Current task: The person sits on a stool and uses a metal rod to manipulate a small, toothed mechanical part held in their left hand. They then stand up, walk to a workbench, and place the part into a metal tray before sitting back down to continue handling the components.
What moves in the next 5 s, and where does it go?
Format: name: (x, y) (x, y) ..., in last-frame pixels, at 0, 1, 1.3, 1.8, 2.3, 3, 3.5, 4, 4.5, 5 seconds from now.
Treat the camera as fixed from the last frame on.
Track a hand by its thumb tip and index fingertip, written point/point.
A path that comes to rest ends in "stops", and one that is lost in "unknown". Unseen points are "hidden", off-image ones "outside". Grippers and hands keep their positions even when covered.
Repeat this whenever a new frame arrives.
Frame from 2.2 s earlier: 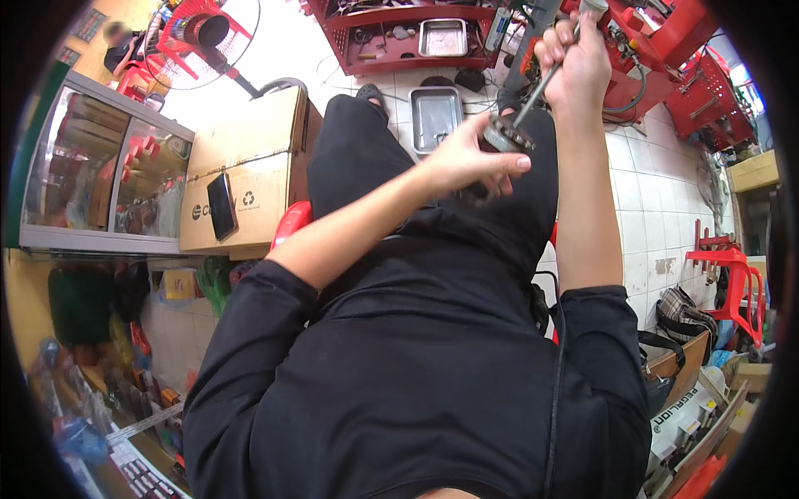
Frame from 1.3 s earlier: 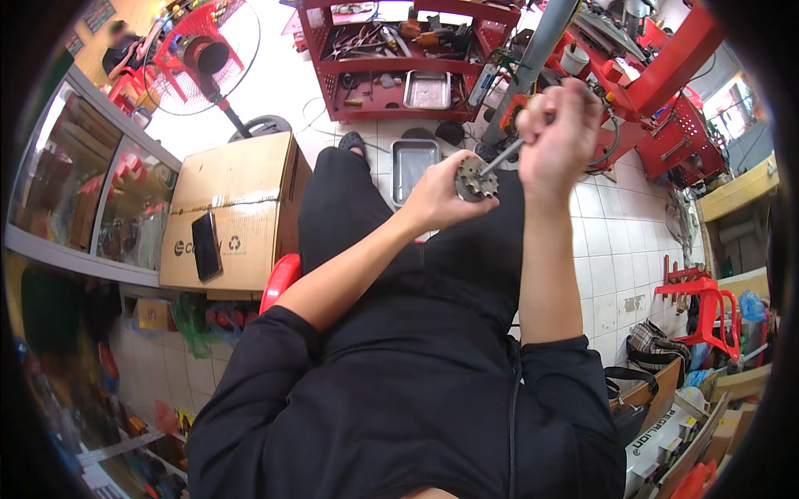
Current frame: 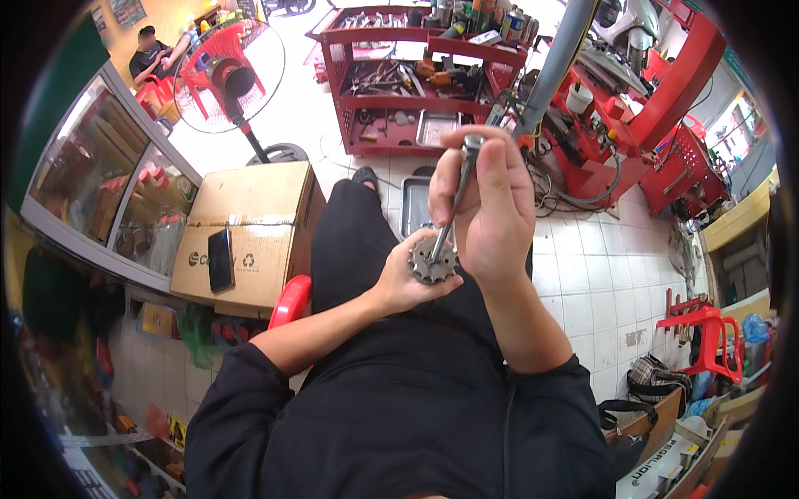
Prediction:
cylindrical metal part with toothed sprocket end: (432, 259) (431, 255) (432, 254) (432, 255) (433, 256) (433, 255) (432, 252) (447, 219) (465, 158) (437, 164)
long metal rod: (457, 197) (451, 210) (451, 210) (450, 204) (454, 194) (451, 192) (446, 211) (463, 165) (487, 121) (470, 151)
left hand: (458, 281)/(448, 245) (458, 278)/(446, 244) (459, 279)/(446, 244) (460, 279)/(448, 244) (460, 279)/(448, 243) (459, 278)/(448, 244) (458, 276)/(448, 240) (472, 244)/(465, 208) (476, 175)/(469, 153) (448, 169)/(438, 161)
right hand: (482, 148)/(456, 131) (492, 138)/(463, 118) (500, 138)/(460, 121) (497, 137)/(455, 116) (490, 135)/(456, 117) (495, 128)/(443, 114) (510, 118)/(470, 114) (506, 77)/(469, 78) (510, 78)/(497, 79) (493, 137)/(487, 142)

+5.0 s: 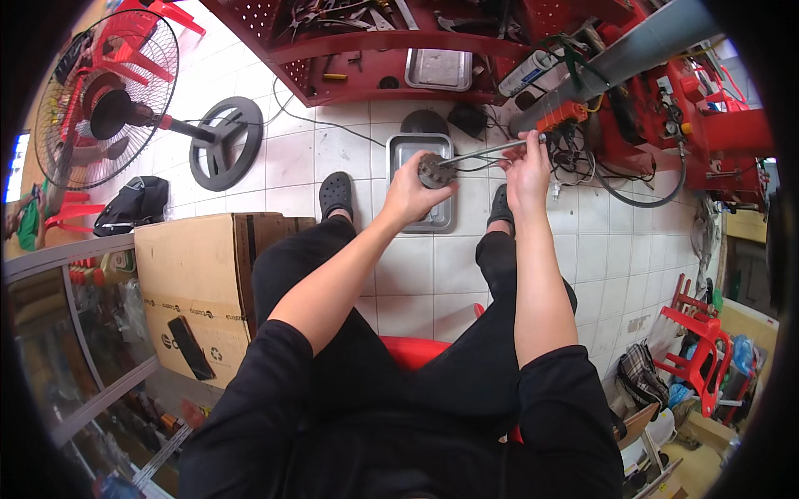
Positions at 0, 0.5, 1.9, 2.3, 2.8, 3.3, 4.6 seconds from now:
cylindrical metal part with toothed sprocket end: (434, 171) (410, 165) (361, 132) (362, 134) (360, 140) (362, 140) (370, 143)
long metal rod: (492, 150) (496, 156) (410, 159) (408, 172) (424, 167) (462, 171) (392, 215)
left hand: (453, 187)/(436, 162) (381, 132)/(413, 143) (315, 123)/(347, 109) (310, 124)/(350, 111) (312, 123)/(352, 110) (314, 121)/(354, 112) (323, 112)/(368, 111)
right hand: (536, 134)/(523, 137) (509, 137)/(503, 138) (404, 220)/(395, 220) (411, 199)/(408, 213) (400, 207)/(406, 224) (410, 200)/(407, 216) (401, 224)/(407, 226)

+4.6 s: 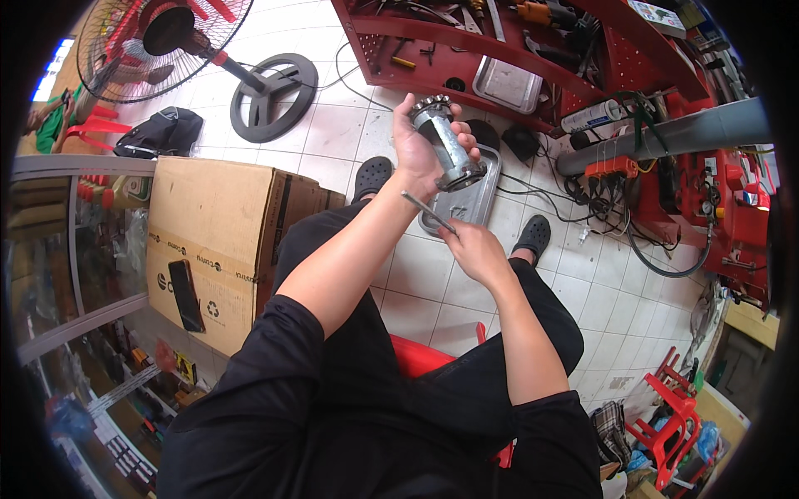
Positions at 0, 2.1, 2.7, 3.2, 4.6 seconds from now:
cylindrical metal part with toothed sprocket end: (444, 142) (467, 172) (468, 190) (425, 222) (460, 203)
long metal rod: (437, 218) (473, 239) (468, 237) hidden (477, 203)
left hand: (406, 97)/(452, 111) (442, 128)/(471, 148) (444, 151)/(473, 171) (432, 195)/(421, 206) (475, 181)/(463, 186)
right hand: (444, 231)/(448, 234) (473, 248)/(473, 257) (460, 261)/(457, 262) (466, 237)/(470, 238) (484, 174)/(488, 179)

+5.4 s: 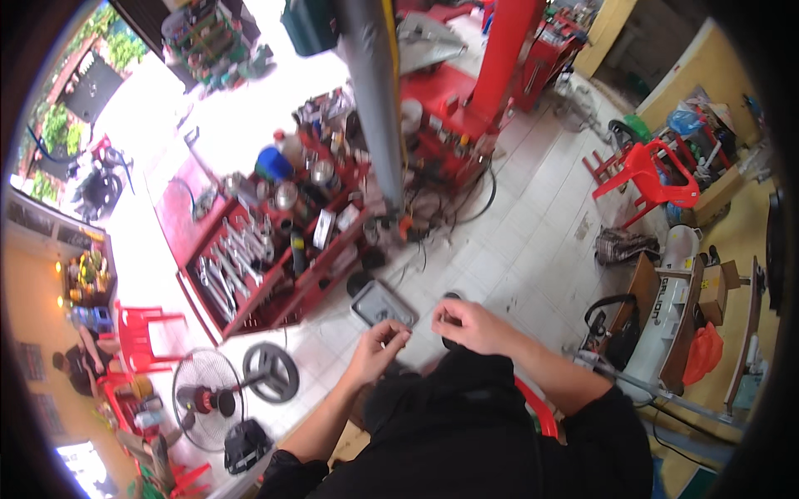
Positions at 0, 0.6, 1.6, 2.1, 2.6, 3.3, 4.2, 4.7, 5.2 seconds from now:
left hand: (407, 333)/(408, 334) (598, 213)/(591, 225) (590, 41)/(593, 45) (537, 13)/(538, 16) outside (466, 0)/(466, 5) (452, 15)/(450, 18) (459, 16)/(459, 20) (460, 19)/(460, 22)
right hand: (434, 325)/(437, 324) (609, 229)/(610, 237) (602, 48)/(604, 49) (542, 16)/(543, 18) outside outside (464, 4)/(466, 5) (462, 10)/(462, 8) (468, 1)/(465, 4)

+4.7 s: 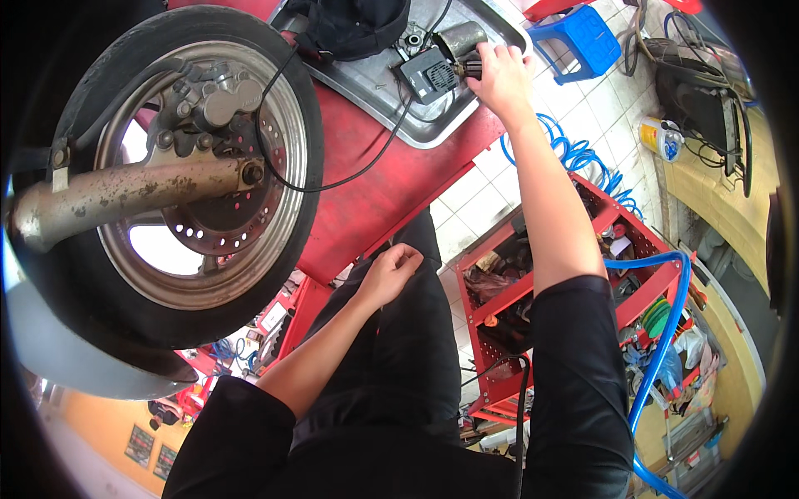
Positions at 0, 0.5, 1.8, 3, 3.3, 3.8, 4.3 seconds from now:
small motor armature: (472, 67) (510, 92) hidden (442, 67) stops
black cap: (356, 22) (356, 22) (356, 22) outside hidden hidden hidden
left hand: (420, 257)/(416, 260) (418, 275)/(415, 279) (408, 289)/(407, 292) (412, 298)/(413, 300) (415, 299)/(414, 302) (421, 297)/(422, 299) (414, 298)/(414, 301)
right hand: (479, 72)/(483, 54) (521, 94)/(501, 93) (457, 46)/(476, 45) unknown

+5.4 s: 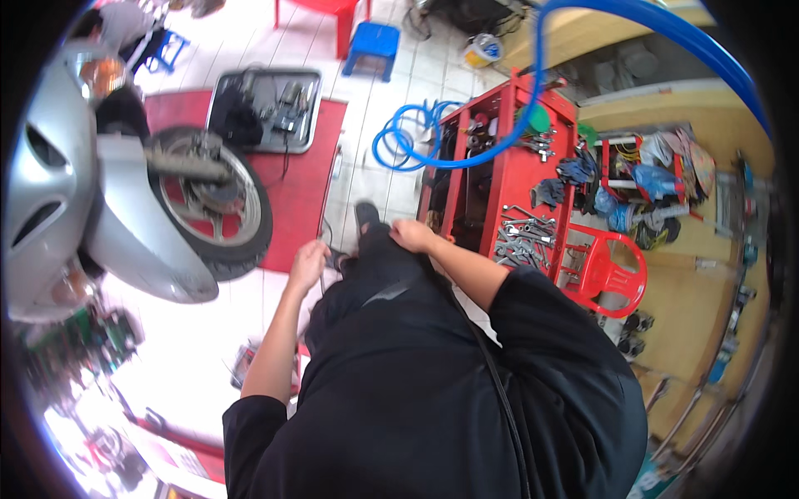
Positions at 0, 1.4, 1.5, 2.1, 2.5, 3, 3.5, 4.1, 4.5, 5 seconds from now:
left hand: (325, 244)/(330, 258) (477, 314)/(469, 308) (479, 317)/(471, 312) (492, 320)/(487, 311) (499, 315)/(494, 307) (552, 306)/(546, 300) (569, 276)/(567, 271) (567, 274)/(567, 271) (557, 284)/(558, 278) (571, 260)/(575, 257)
right hand: (389, 234)/(395, 233) (442, 377)/(430, 375) (442, 385)/(432, 382) (474, 381)/(469, 382) (485, 374)/(479, 377) (519, 360)/(512, 363) (552, 346)/(547, 350) (560, 326)/(557, 329) (551, 294)/(545, 294) (551, 286)/(547, 285)

